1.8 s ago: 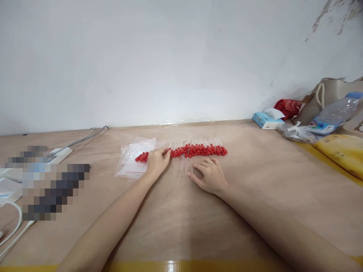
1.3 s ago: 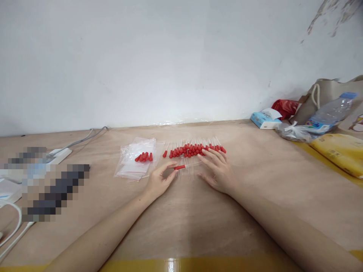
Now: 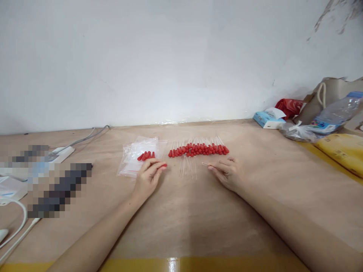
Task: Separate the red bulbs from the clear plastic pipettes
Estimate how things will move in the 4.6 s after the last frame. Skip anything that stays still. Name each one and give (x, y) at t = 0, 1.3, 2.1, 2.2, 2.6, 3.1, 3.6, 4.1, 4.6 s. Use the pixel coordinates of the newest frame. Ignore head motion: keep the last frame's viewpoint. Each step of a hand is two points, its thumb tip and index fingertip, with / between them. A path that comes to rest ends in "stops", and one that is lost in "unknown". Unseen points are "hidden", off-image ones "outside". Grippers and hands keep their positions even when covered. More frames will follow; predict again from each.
red rubber bulb: (164, 165) (138, 156) (138, 156) (138, 156) (138, 156) (138, 156) hidden hidden hidden
red rubber bulb: (170, 154) (170, 154) (188, 165) (193, 169) (191, 174) (182, 174) (139, 148) hidden hidden
clear pipette tube: (172, 146) (172, 146) (200, 161) (204, 167) (202, 175) (209, 172) (205, 162) hidden hidden
left hand: (160, 167)/(163, 164) (164, 159)/(166, 154) (180, 171)/(187, 168) (185, 175)/(192, 172) (191, 177)/(194, 172) (183, 176)/(187, 174) (140, 150)/(137, 146) (161, 156)/(160, 155) (169, 154)/(171, 149)
right hand: (214, 167)/(211, 166) (204, 165)/(202, 163) (201, 170)/(198, 157) (201, 171)/(196, 164) (197, 175)/(195, 174) (204, 171)/(201, 171) (206, 163)/(201, 165) (199, 171)/(195, 169) (202, 167)/(198, 166)

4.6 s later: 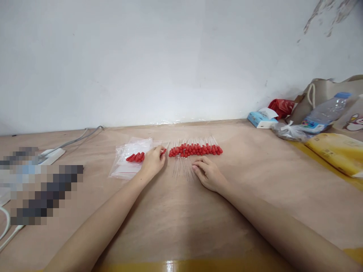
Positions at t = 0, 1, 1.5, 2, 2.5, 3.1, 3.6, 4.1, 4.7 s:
red rubber bulb: (164, 152) (184, 175) (185, 179) (185, 179) (171, 167) (132, 153) hidden hidden hidden
clear pipette tube: (168, 145) (196, 176) (196, 180) (196, 179) (200, 162) (194, 167) hidden hidden hidden
red rubber bulb: hidden hidden hidden hidden (171, 153) (171, 153) (171, 153) (166, 152) (180, 174)
clear pipette tube: hidden hidden hidden hidden hidden hidden hidden (171, 145) (192, 167)
left hand: (163, 155)/(165, 150) (183, 178)/(187, 174) (183, 178)/(185, 179) (182, 179)/(185, 182) (168, 168)/(174, 165) (135, 152)/(131, 149) (173, 156)/(172, 149) (168, 152)/(168, 151) (175, 179)/(180, 176)
right hand: (195, 168)/(191, 167) (193, 176)/(191, 175) (193, 179)/(194, 180) (194, 180)/(194, 181) (204, 165)/(199, 161) (195, 168)/(194, 167) (195, 175)/(192, 160) stops

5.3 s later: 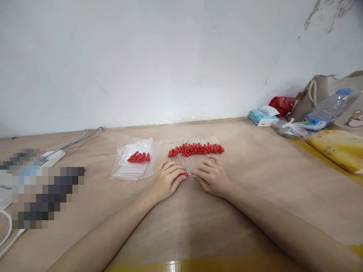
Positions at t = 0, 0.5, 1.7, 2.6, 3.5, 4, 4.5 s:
red rubber bulb: (170, 153) (170, 153) (170, 153) (171, 161) (183, 179) (172, 172) (136, 151)
clear pipette tube: hidden hidden (174, 145) (187, 154) (195, 179) (204, 162) (201, 163)
left hand: (185, 176)/(187, 174) (180, 178)/(182, 180) (166, 157)/(165, 154) (169, 166)/(168, 158) (183, 178)/(184, 180) (170, 173)/(174, 171) (137, 153)/(134, 151)
right hand: (195, 175)/(192, 174) (197, 177)/(196, 178) (193, 172)/(195, 167) (196, 168)/(200, 148) (194, 179)/(193, 179) (206, 166)/(200, 161) (204, 164)/(201, 164)

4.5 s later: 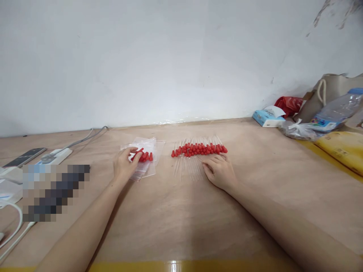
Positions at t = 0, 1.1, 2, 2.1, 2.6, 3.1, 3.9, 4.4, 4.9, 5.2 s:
red rubber bulb: (173, 153) (168, 151) (186, 176) (187, 178) (186, 181) (172, 165) (128, 155) hidden hidden hidden
clear pipette tube: (176, 145) (172, 144) (198, 176) (198, 178) (198, 181) (207, 158) (202, 165) hidden hidden hidden
left hand: (140, 153)/(137, 150) (166, 154)/(169, 152) (187, 183)/(191, 170) (189, 182)/(192, 174) (188, 182)/(188, 182) (169, 168)/(174, 163) (128, 152)/(129, 153) (159, 151)/(158, 153) (171, 152)/(167, 156) (169, 162)/(168, 161)
right hand: (206, 164)/(203, 164) (201, 167)/(200, 162) (197, 176)/(195, 175) (196, 177)/(194, 176) (199, 180)/(196, 179) (213, 163)/(206, 158) (203, 167)/(203, 164) (207, 165)/(202, 158) (206, 166)/(201, 158) (209, 163)/(206, 152)

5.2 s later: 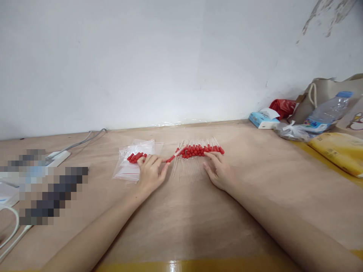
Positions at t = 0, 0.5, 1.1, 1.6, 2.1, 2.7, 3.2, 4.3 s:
red rubber bulb: (170, 159) (185, 176) (185, 183) (146, 149) (129, 156) hidden hidden hidden
clear pipette tube: (180, 150) (198, 177) (196, 183) (206, 160) (200, 165) hidden hidden hidden
red rubber bulb: hidden hidden hidden (177, 153) (177, 153) (177, 153) (177, 150) (182, 175)
clear pipette tube: hidden hidden hidden hidden hidden (179, 144) (180, 143) (195, 176)
left hand: (167, 163)/(166, 163) (180, 180)/(183, 175) (184, 182)/(186, 184) (144, 153)/(147, 147) (132, 155)/(130, 154) (163, 154)/(163, 152) (178, 149)/(177, 147) (179, 178)/(182, 172)
right hand: (206, 164)/(204, 153) (196, 178)/(194, 176) (195, 184)/(193, 182) (210, 163)/(206, 160) (202, 168)/(201, 166) (200, 169)/(200, 164) (203, 167)/(200, 159) (196, 176)/(192, 173)

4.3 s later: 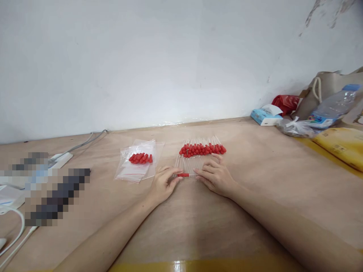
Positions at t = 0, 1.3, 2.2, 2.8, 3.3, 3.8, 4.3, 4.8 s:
red rubber bulb: (183, 175) (131, 151) hidden hidden hidden hidden hidden hidden
clear pipette tube: (197, 175) (208, 160) hidden hidden hidden hidden hidden hidden
red rubber bulb: (181, 152) (181, 152) (181, 152) (180, 150) (172, 163) (184, 176) (185, 180) (144, 149)
clear pipette tube: hidden hidden (184, 144) (185, 143) (185, 154) (198, 176) (198, 180) (211, 161)
left hand: (181, 177)/(183, 172) (130, 153)/(125, 147) (160, 153)/(160, 150) (180, 150)/(182, 149) (171, 167)/(172, 161) (183, 180)/(187, 171) (179, 179)/(182, 180) (143, 154)/(144, 146)
right hand: (198, 176)/(194, 173) (211, 163)/(209, 164) (205, 168)/(204, 161) (208, 163)/(205, 163) (213, 159)/(212, 149) (198, 176)/(194, 174) (203, 179)/(200, 180) (216, 163)/(213, 164)

